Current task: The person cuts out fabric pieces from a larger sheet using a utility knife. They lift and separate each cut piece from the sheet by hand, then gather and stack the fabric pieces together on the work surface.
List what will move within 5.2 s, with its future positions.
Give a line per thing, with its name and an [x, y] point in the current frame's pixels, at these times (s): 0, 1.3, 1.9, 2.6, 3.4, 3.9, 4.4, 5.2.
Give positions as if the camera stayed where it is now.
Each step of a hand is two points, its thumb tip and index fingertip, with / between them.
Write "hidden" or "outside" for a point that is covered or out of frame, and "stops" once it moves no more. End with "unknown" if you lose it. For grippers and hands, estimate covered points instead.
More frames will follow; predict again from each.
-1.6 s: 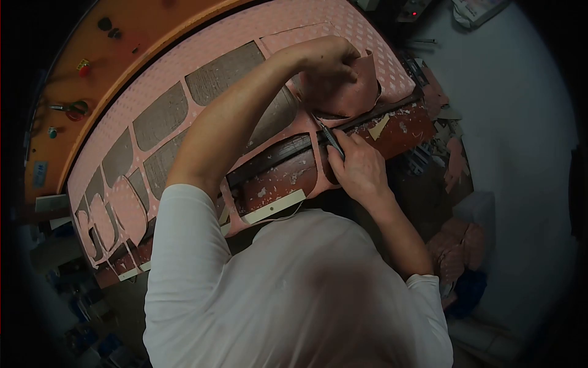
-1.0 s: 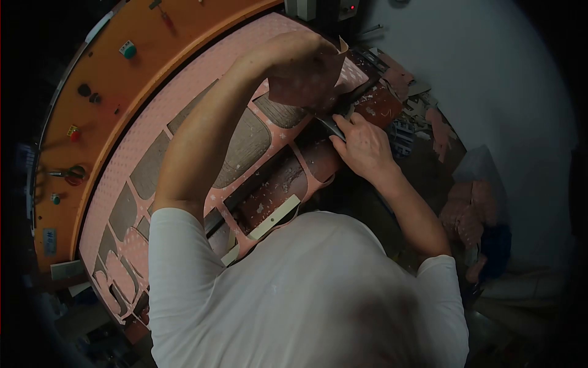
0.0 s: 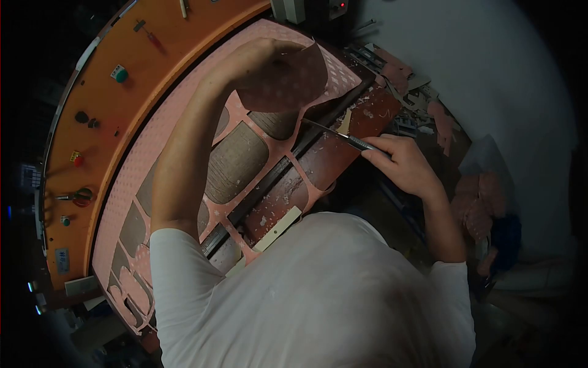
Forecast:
utility knife: [351, 140] [276, 136] [267, 165] [327, 154] [339, 79] [309, 56] [329, 34] [289, 42]
pink dotted fabric piece: [287, 81] [232, 149] [226, 162] [194, 217] [176, 219] stops
pink dotted fabric piece: [237, 91] [237, 91] [237, 91] [237, 91] [237, 91] [237, 91] [263, 60] [272, 26]
left hand: [282, 67]/[305, 49] [233, 170]/[225, 140] [226, 194]/[212, 172] [191, 234]/[163, 219] [228, 161]/[220, 157] [252, 82]/[243, 81] [249, 77]/[233, 74] [255, 46]/[251, 42]
right hand: [368, 155]/[362, 136] [290, 140]/[286, 140] [285, 173]/[271, 155] [343, 167]/[333, 148] [336, 89]/[335, 86] [315, 68]/[312, 64] [336, 41]/[327, 41] [301, 42]/[301, 43]

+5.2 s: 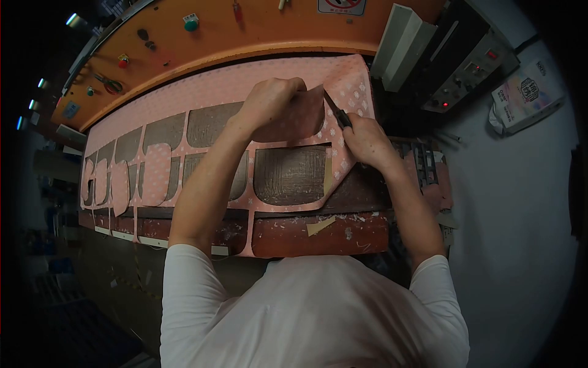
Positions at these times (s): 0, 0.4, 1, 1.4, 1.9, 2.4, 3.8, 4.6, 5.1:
utility knife: [341, 117] [340, 148] [317, 167] [282, 165] [254, 195] [291, 162] [243, 166] [246, 158] [244, 158]
pink dotted fabric piece: [294, 117] [294, 110] [273, 123] [233, 118] [182, 122] [157, 177] [122, 186] [119, 190] [119, 190]
left hand: [296, 103]/[298, 94] [288, 100]/[286, 89] [263, 113]/[262, 99] [224, 113]/[222, 103] [176, 118]/[171, 108] [149, 186]/[141, 185] [119, 191]/[109, 188] [118, 215]/[112, 217] [115, 217]/[114, 220]
right hand: [349, 127]/[352, 125] [342, 149]/[335, 149] [318, 160]/[309, 160] [279, 162]/[272, 161] [257, 202]/[252, 201] [287, 172]/[285, 161] [234, 182]/[234, 172] [242, 173]/[243, 154] [236, 169]/[247, 153]

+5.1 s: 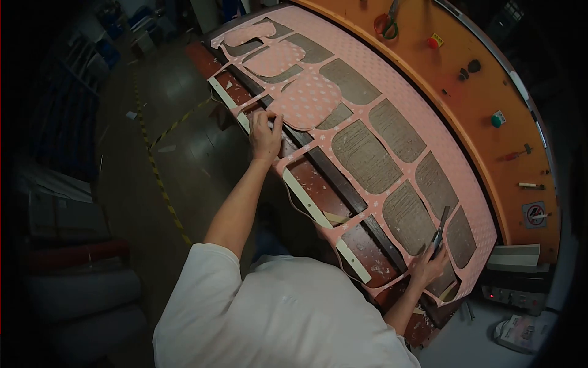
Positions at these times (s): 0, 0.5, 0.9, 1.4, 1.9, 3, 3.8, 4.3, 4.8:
pink dotted fabric piece: [306, 101] [302, 98] [291, 108] [284, 107] [285, 75] [274, 63] [235, 26] [221, 13] [244, 13]
left hand: [281, 117]/[273, 117] [274, 114]/[280, 123] [273, 112]/[279, 120] [265, 107]/[265, 105] [261, 57]/[263, 48] [239, 63]/[248, 69] [232, 33]/[230, 18] [226, 11]/[229, 8] [241, 16]/[246, 7]
right hand: [434, 244]/[446, 242] [324, 88]/[341, 78] [308, 92]/[327, 87] [309, 104]/[323, 97] [325, 90]/[321, 88] [286, 50]/[305, 50] [267, 28]/[271, 22] [247, 34]/[262, 24] [269, 35]/[281, 35]

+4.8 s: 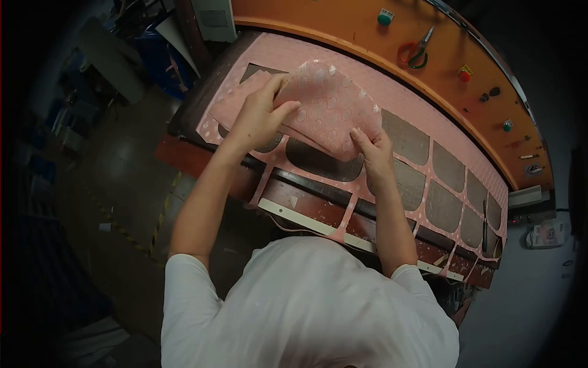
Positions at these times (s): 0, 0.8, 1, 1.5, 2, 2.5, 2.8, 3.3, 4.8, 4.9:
pink dotted fabric piece: [329, 109] [339, 124] [331, 133] [334, 134] [334, 134] [334, 134] [334, 134] [334, 134] hidden hidden
small stack of pink dotted fabric pieces: [237, 101] [237, 101] [237, 101] [254, 101] [252, 101] [288, 142] [312, 167] [349, 130] [331, 145] [332, 146]
left hand: [296, 103]/[293, 80] [319, 125]/[305, 111] [326, 110]/[319, 88] [242, 102]/[223, 90] [241, 104]/[228, 91] [283, 136]/[278, 123] [254, 159]/[279, 153] [318, 147]/[307, 129] [341, 167]/[319, 141] [339, 168]/[317, 143]
right hand: [354, 130]/[355, 120] [364, 141]/[370, 132] [368, 155]/[369, 144] [365, 175]/[359, 178] [369, 178]/[365, 177] [320, 150]/[305, 144] [346, 166]/[340, 156] [374, 150]/[381, 138] [362, 145]/[358, 145] [364, 148]/[356, 151]

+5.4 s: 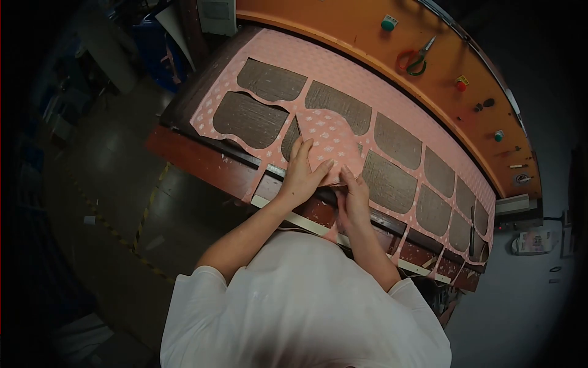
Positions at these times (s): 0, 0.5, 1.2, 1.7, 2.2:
small stack of pink dotted fabric pieces: [329, 145] [346, 197] [363, 165] [359, 151] [361, 151]
left hand: [329, 164]/[307, 139] [308, 164]/[322, 145] [338, 164]/[335, 146] [337, 146]/[326, 131] [339, 154]/[327, 139]
right hand: [346, 170]/[343, 163] [378, 199]/[372, 183] [393, 174]/[398, 159] [375, 164]/[385, 158] [373, 169]/[388, 164]

